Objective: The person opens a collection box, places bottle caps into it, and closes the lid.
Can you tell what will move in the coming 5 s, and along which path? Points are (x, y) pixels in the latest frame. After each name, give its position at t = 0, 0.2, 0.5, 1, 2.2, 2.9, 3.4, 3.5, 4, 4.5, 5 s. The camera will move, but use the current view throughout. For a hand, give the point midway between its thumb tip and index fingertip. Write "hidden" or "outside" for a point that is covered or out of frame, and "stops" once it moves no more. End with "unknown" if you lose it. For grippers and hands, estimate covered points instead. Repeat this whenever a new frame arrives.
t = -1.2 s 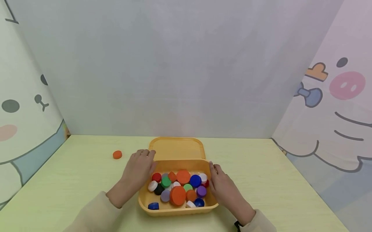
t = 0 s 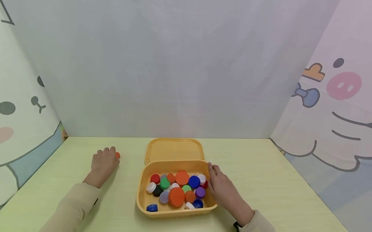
small orange bottle cap: (117, 155) (117, 155) (116, 155) (116, 155) (134, 157) (153, 182) (155, 190) (156, 191) (156, 195) (154, 198) (152, 198)
left hand: (110, 160) (109, 161) (108, 162) (110, 161) (131, 162) (151, 186) (153, 195) (153, 196) (152, 197) (150, 198) (155, 178)

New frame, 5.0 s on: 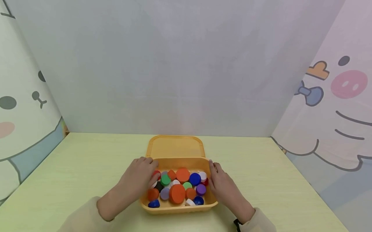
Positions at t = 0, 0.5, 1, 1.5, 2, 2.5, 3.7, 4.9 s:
yellow hinged box lid: (176, 148) (176, 148) (176, 148) (176, 148) (176, 148) (176, 147) (174, 145) (176, 138)
left hand: (156, 175) (147, 154) (142, 153) (142, 155) (144, 155) (143, 154) (144, 155) (143, 147)
right hand: (210, 171) (210, 171) (210, 172) (209, 171) (209, 172) (210, 171) (209, 171) (212, 157)

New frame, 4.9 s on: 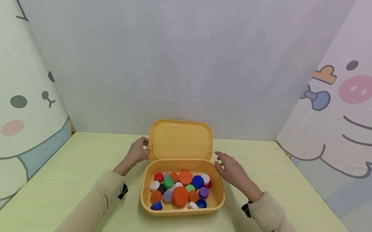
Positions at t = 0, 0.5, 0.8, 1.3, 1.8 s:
right hand: (216, 160) (216, 145) (215, 144) (217, 148) unknown

